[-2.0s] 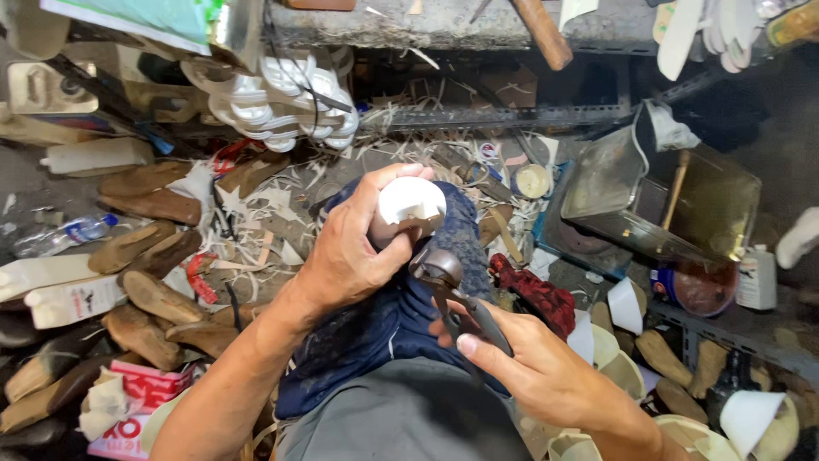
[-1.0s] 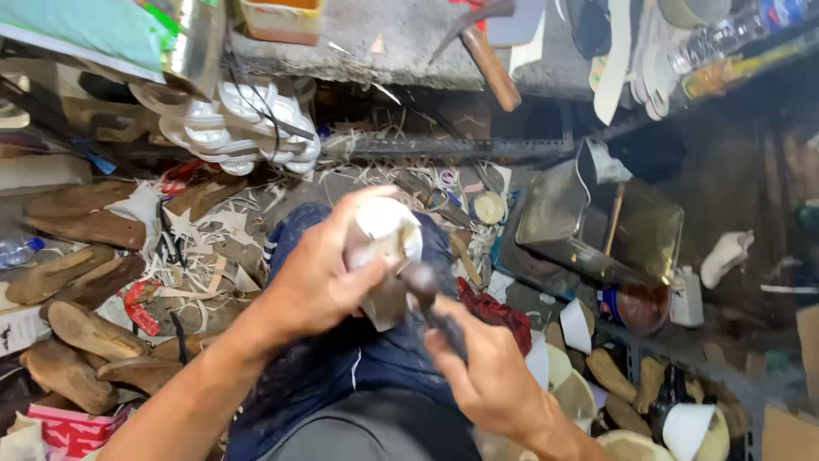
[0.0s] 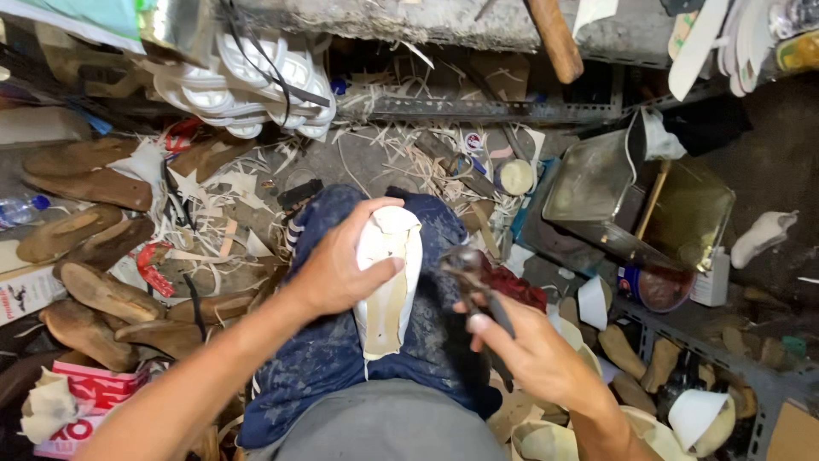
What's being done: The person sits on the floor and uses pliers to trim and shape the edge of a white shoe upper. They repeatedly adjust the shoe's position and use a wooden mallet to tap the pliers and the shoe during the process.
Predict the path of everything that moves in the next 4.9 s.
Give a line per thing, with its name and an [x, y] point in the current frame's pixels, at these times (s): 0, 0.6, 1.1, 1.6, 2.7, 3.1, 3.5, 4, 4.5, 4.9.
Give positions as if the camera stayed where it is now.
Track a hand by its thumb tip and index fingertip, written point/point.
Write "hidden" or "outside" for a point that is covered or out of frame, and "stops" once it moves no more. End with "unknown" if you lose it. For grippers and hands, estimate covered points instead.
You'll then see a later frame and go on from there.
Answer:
white shoe upper on a wooden last: [388, 275] [451, 325] [399, 308] [393, 298] [469, 336] [457, 367] [420, 345] [426, 338] [454, 359] [447, 344]
metal pliers with dark handles: [476, 292] [536, 364] [486, 361] [418, 328] [508, 387] [555, 454] [519, 447] [453, 450] outside [488, 435]
left hand: [398, 263]/[402, 209] [453, 348]/[484, 299] [411, 300]/[418, 240] [411, 255]/[402, 240] [453, 356]/[483, 304] [477, 400]/[503, 365] [431, 372]/[424, 313] [410, 368]/[439, 324] [449, 407]/[484, 373] [437, 382]/[476, 349]
right hand: [477, 318]/[457, 313] [551, 400]/[565, 422] [488, 379]/[459, 354] [410, 338]/[390, 324] [509, 417]/[501, 363] outside outside/[494, 448] outside/[406, 438] outside outside/[450, 448]

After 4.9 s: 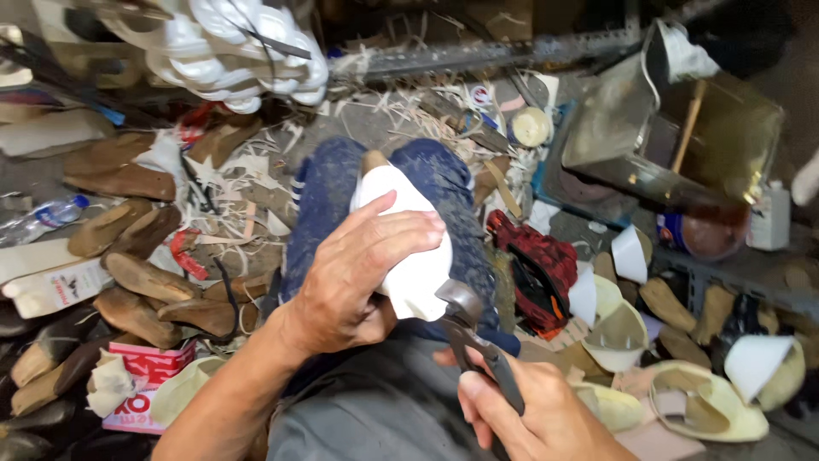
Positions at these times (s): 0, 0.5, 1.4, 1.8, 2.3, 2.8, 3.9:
white shoe upper on a wooden last: [402, 237] [375, 197] [352, 232] [345, 212] [327, 190] [353, 197] [334, 213]
metal pliers with dark handles: [476, 348] [449, 303] [430, 327] [419, 310] [382, 252] [451, 251] [419, 253]
left hand: [396, 277]/[433, 240] [386, 251]/[397, 195] [363, 305]/[382, 234] [348, 263]/[357, 206] [302, 206]/[317, 157] [347, 235]/[364, 183] [327, 235]/[340, 189]
right hand: [469, 374]/[440, 365] [438, 328]/[427, 352] [413, 346]/[421, 367] [411, 334]/[404, 303] [392, 287]/[375, 253] [488, 275]/[459, 243] [423, 281]/[414, 258]

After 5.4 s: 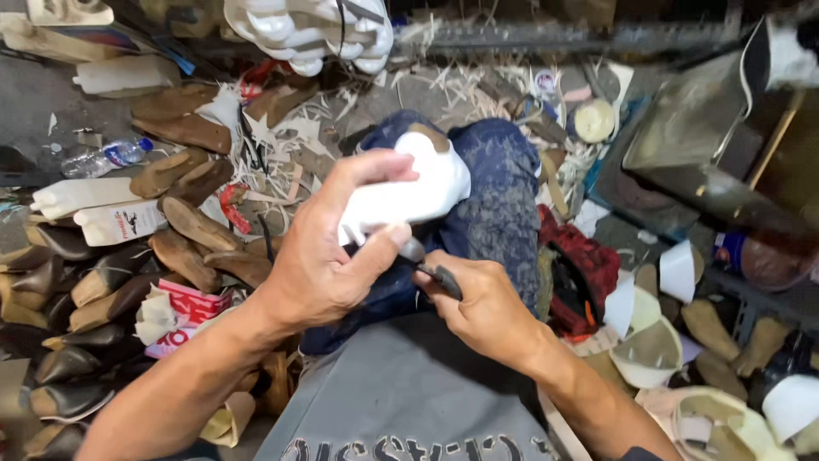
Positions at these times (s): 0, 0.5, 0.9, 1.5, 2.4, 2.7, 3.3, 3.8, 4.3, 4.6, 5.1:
white shoe upper on a wooden last: [407, 188] [419, 185] [435, 184] [429, 180] [439, 207] [445, 214] [452, 238] [452, 218] [442, 216] [439, 215] [432, 212]
metal pliers with dark handles: [430, 266] [496, 303] stops
cobbler's hammer with wooden handle: outside outside outside [527, 65] [464, 107] [546, 133] [496, 130] [562, 209] [539, 258] [525, 287] [561, 245]
left hand: [391, 221]/[397, 161] [410, 174]/[390, 110] [428, 170]/[419, 122] [435, 178]/[420, 119] [440, 204]/[416, 131] [435, 210]/[410, 134] [432, 224]/[406, 145] [415, 205]/[384, 149] [429, 214]/[395, 149] [425, 211]/[392, 150] [419, 206]/[385, 148]
right hand: [423, 272]/[427, 280] [632, 29]/outside outside [500, 132]/[548, 158] [465, 151]/[517, 155] [508, 174]/[531, 200] [472, 161]/[495, 170] [522, 214]/[515, 207] [457, 245]/[457, 238] [475, 245]/[469, 253] [500, 235]/[496, 219]

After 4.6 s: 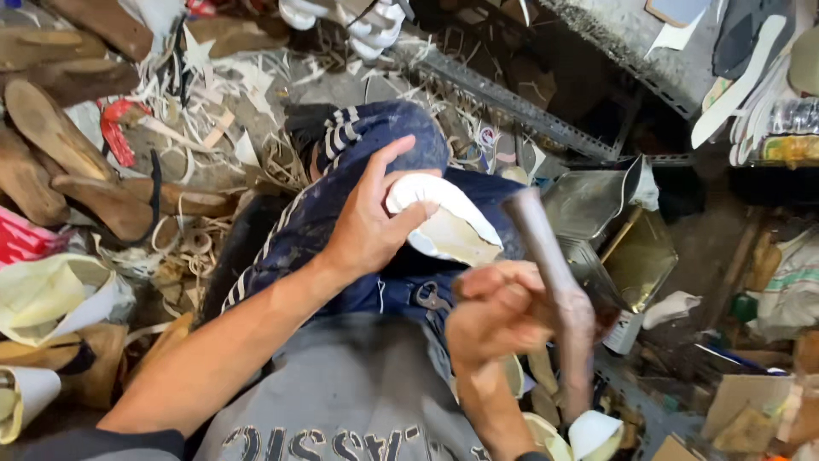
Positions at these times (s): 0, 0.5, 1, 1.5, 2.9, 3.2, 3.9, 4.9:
white shoe upper on a wooden last: [444, 220] [437, 215] [434, 214] [437, 209] [437, 215] [424, 208] [453, 243] [445, 235]
cobbler's hammer with wooden handle: [550, 301] [525, 281] [503, 234] [586, 251] [508, 207] [480, 196] [651, 310] [610, 272]
left hand: [435, 212]/[416, 145] [429, 206]/[409, 140] [431, 204]/[425, 154] [372, 148]/[427, 156] [371, 138]/[436, 160] [361, 124]/[419, 159] [457, 266]/[471, 192] [452, 259]/[464, 191]
right hand: [488, 256]/[469, 263] [468, 256]/[467, 240] [518, 225]/[492, 211] [567, 249]/[504, 262] [510, 228]/[510, 213] [471, 224]/[468, 217] [564, 320]/[549, 306] [525, 278]/[509, 295]

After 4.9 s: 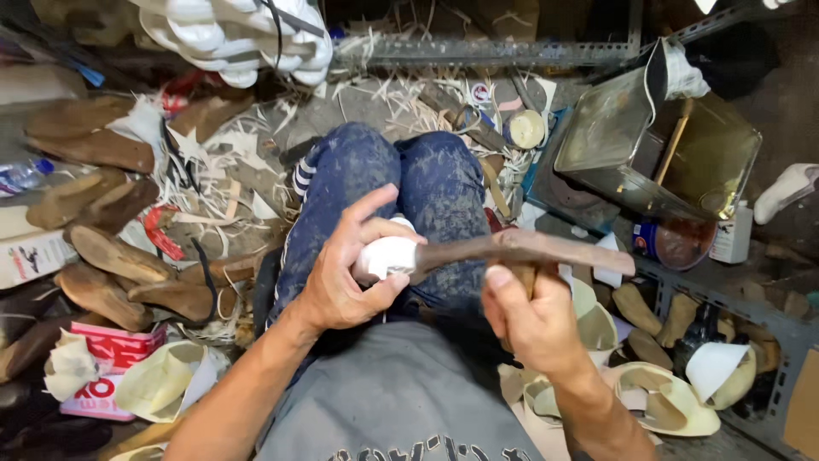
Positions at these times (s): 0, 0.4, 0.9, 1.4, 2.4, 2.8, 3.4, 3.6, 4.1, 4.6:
white shoe upper on a wooden last: [389, 252] [386, 249] [384, 230] [334, 187] [390, 215] [391, 224] [399, 232] [409, 240] [408, 237] [418, 193]
metal pliers with dark handles: [460, 325] [460, 325] [460, 325] [460, 325] [464, 329] [499, 293] [460, 261] [459, 251] [503, 313] [488, 310]
cobbler's hammer with wooden handle: [525, 260] [579, 265] [587, 248] outside outside stops
left hand: [405, 273]/[395, 200] [504, 309]/[501, 246] [396, 271]/[390, 242] [288, 160]/[341, 134] [358, 251]/[422, 266] [395, 157]/[364, 145] [382, 172]/[379, 176] [399, 192]/[396, 200] [424, 231]/[423, 165] [424, 229]/[437, 161]
right hand: [494, 264]/[485, 285] [552, 256]/[544, 271] [560, 252]/[561, 243] [500, 12]/[510, 3] [481, 327]/[478, 317] [483, 293]/[467, 301] [466, 281]/[446, 266] [468, 273]/[442, 282] [532, 328]/[503, 302] [481, 333]/[457, 301]

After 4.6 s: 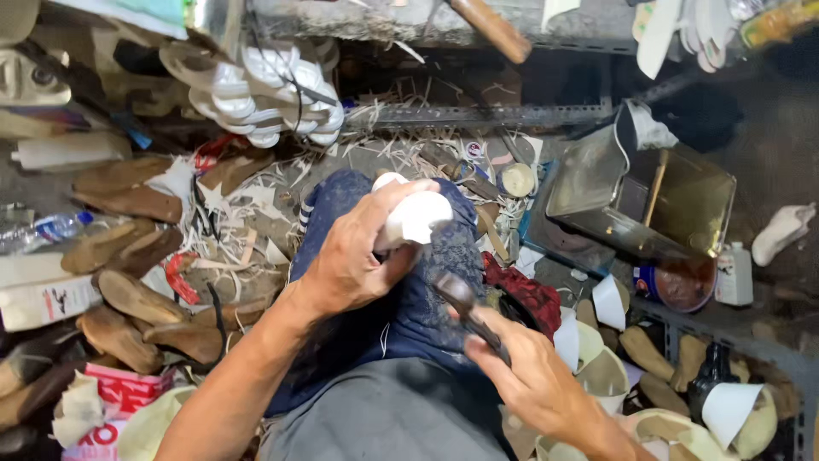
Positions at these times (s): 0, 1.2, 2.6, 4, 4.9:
white shoe upper on a wooden last: [409, 215] [420, 215] [406, 196] [385, 205] [376, 191]
metal pliers with dark handles: [473, 316] [462, 273] [448, 254] [428, 298] [421, 248]
left hand: [416, 246]/[423, 189] [411, 249]/[434, 192] [415, 226]/[418, 168] [380, 208]/[395, 172] [363, 193]/[387, 161]
right hand: [471, 342]/[450, 317] [460, 315]/[455, 325] [459, 300]/[456, 307] [442, 320]/[439, 305] [463, 283]/[444, 250]

